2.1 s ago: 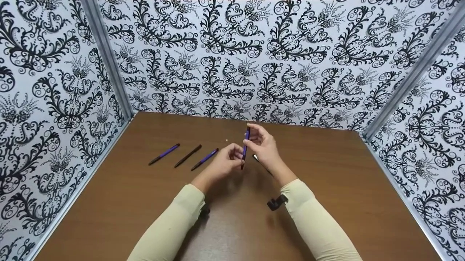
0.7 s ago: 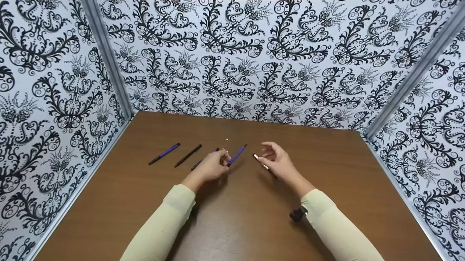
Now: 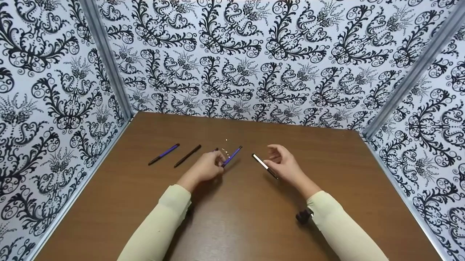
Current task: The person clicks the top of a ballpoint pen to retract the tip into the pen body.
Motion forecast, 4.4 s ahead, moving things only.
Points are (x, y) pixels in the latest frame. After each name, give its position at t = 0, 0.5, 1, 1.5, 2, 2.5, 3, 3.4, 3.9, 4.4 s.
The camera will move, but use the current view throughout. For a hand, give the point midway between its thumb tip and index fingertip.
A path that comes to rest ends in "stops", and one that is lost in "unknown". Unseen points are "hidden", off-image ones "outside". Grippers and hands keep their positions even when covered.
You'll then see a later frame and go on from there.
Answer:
blue pen with black grip: (231, 157) (227, 158) (226, 160) stops
right hand: (268, 157) (267, 157) (267, 156) (267, 157) (267, 157) (268, 158) (268, 158) (270, 159) (269, 166) (269, 170)

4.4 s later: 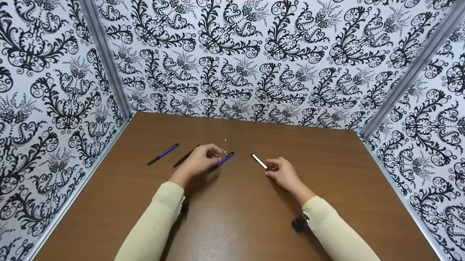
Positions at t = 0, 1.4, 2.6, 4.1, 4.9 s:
white and black pen: (263, 165) (261, 165) (253, 147) (245, 148) (246, 149)
left hand: (222, 159) (223, 160) (237, 149) (246, 136) (248, 137)
right hand: (268, 170) (268, 171) (259, 157) (247, 159) (247, 158)

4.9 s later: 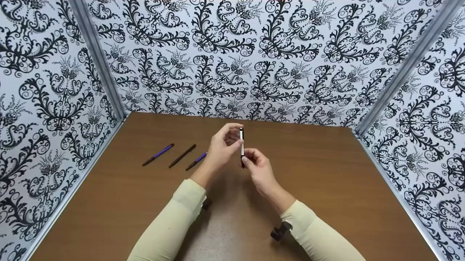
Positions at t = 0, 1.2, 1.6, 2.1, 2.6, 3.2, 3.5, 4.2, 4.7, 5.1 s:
white and black pen: (242, 148) (243, 147) (244, 148) (245, 150) (246, 151) (251, 151) (253, 153) (255, 155) (254, 157) (254, 159)
left hand: (244, 135) (245, 134) (246, 135) (245, 137) (243, 140) (236, 147) (232, 150) (226, 154) stops
right hand: (243, 157) (244, 157) (245, 157) (247, 161) (249, 162) (256, 163) (258, 163) stops

